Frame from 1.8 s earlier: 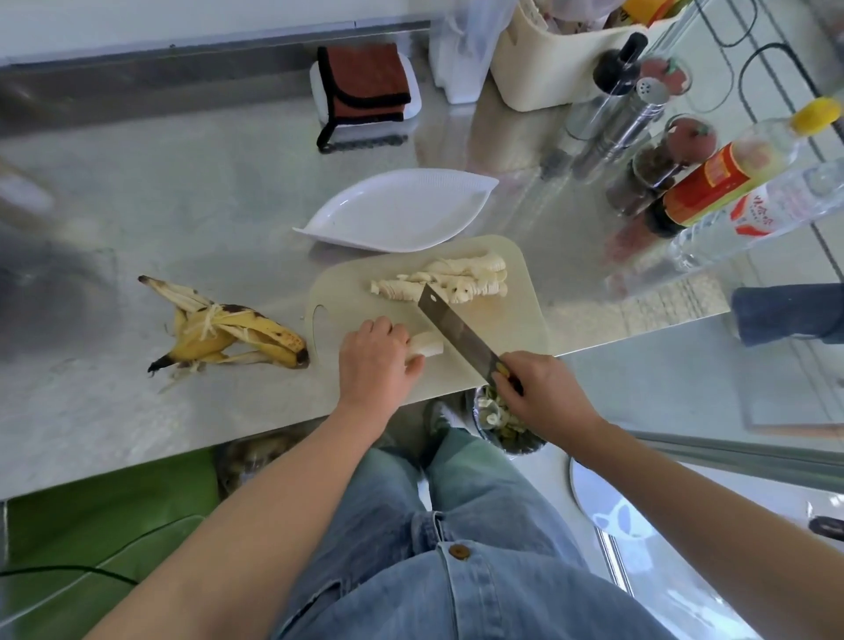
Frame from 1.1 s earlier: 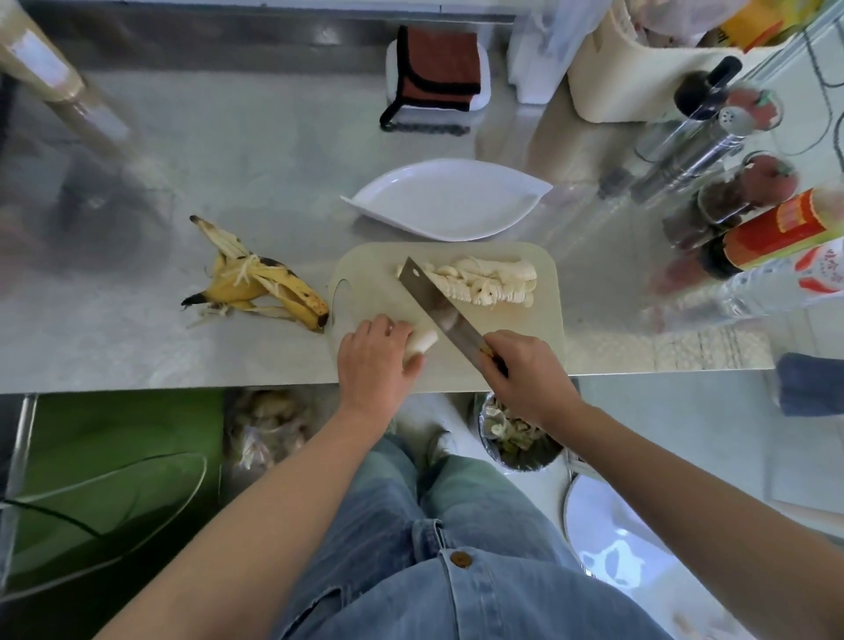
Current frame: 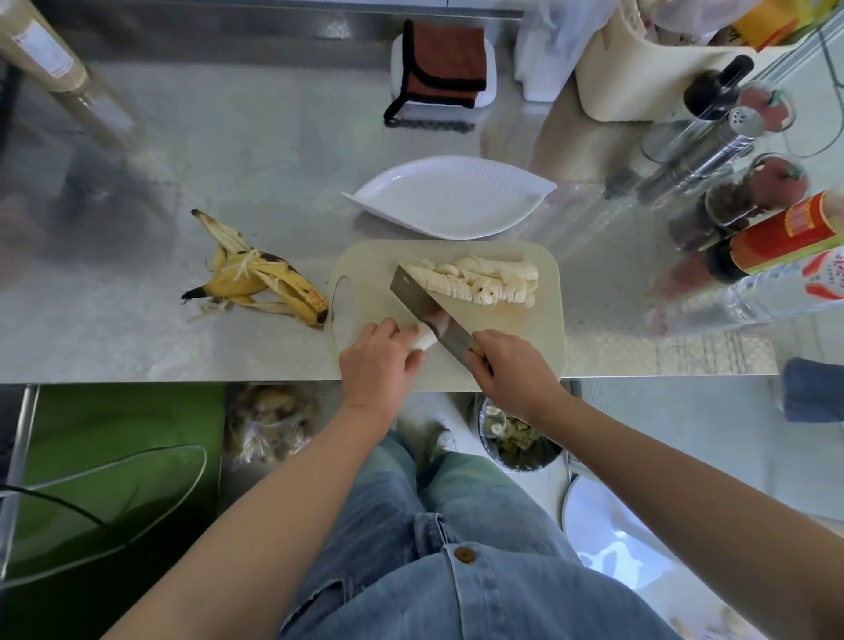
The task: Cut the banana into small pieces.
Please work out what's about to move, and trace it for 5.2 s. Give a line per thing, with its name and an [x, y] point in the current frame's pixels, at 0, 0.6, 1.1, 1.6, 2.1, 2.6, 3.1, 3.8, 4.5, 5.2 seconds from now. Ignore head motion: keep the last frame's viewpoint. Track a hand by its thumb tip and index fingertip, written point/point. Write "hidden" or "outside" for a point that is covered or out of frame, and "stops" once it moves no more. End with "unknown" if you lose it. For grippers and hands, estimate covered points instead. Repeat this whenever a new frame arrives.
left hand: [414, 360]/[409, 338] [414, 360]/[409, 338] [413, 356]/[408, 335] [414, 359]/[409, 337] [414, 357]/[409, 335] [412, 359]/[408, 338] [413, 361]/[400, 347] [412, 357]/[401, 345] [408, 369]/[390, 347] [422, 347]/[414, 331]
right hand: [470, 351]/[486, 362] [472, 350]/[487, 361] [474, 349]/[489, 362] [471, 355]/[485, 368] [471, 354]/[486, 368] [467, 351]/[482, 366] [466, 354]/[481, 365] [468, 354]/[481, 367] [470, 350]/[483, 363] [486, 354]/[500, 372]

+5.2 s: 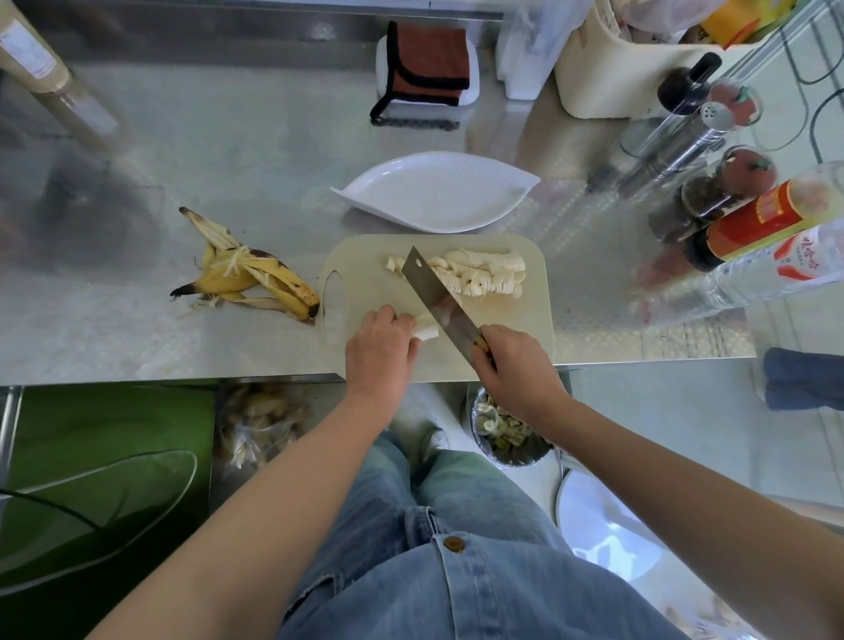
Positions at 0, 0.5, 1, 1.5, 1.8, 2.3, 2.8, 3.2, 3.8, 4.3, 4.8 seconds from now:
kitchen knife with yellow and black handle: [446, 307] [443, 308] [442, 307] [437, 310] [440, 306] [437, 312] [438, 305] [434, 313] stops
right hand: [476, 342]/[491, 358] [474, 346]/[485, 359] [472, 344]/[486, 358] [465, 346]/[477, 359] [470, 344]/[486, 357] [467, 350]/[478, 361] [469, 341]/[484, 356] stops

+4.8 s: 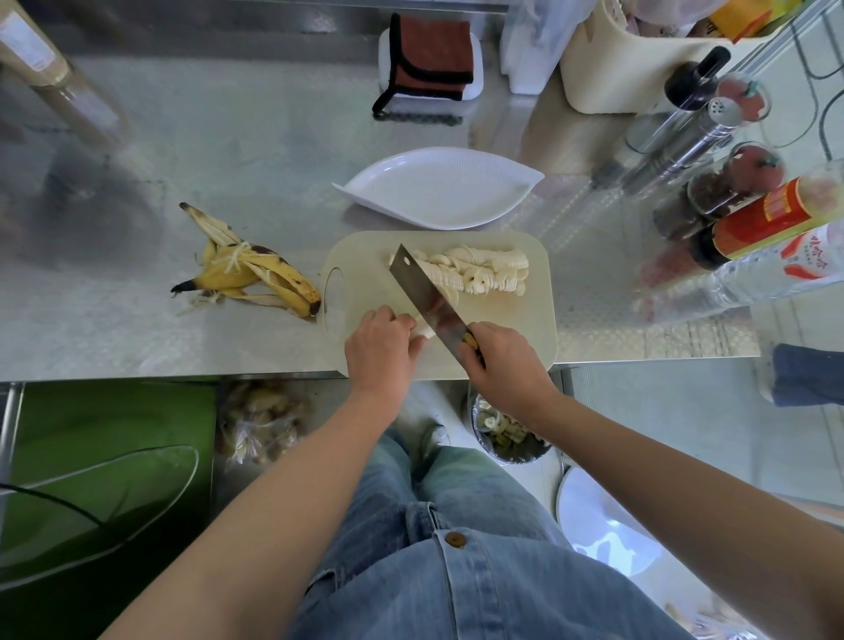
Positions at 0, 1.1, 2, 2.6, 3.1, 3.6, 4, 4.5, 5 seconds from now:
left hand: [420, 333]/[407, 321] [421, 332]/[408, 324] [420, 333]/[407, 324] [421, 331]/[405, 323] [419, 331]/[405, 324] [420, 332]/[405, 326] [406, 353]/[391, 345] [416, 337]/[404, 327] [419, 332]/[405, 325]

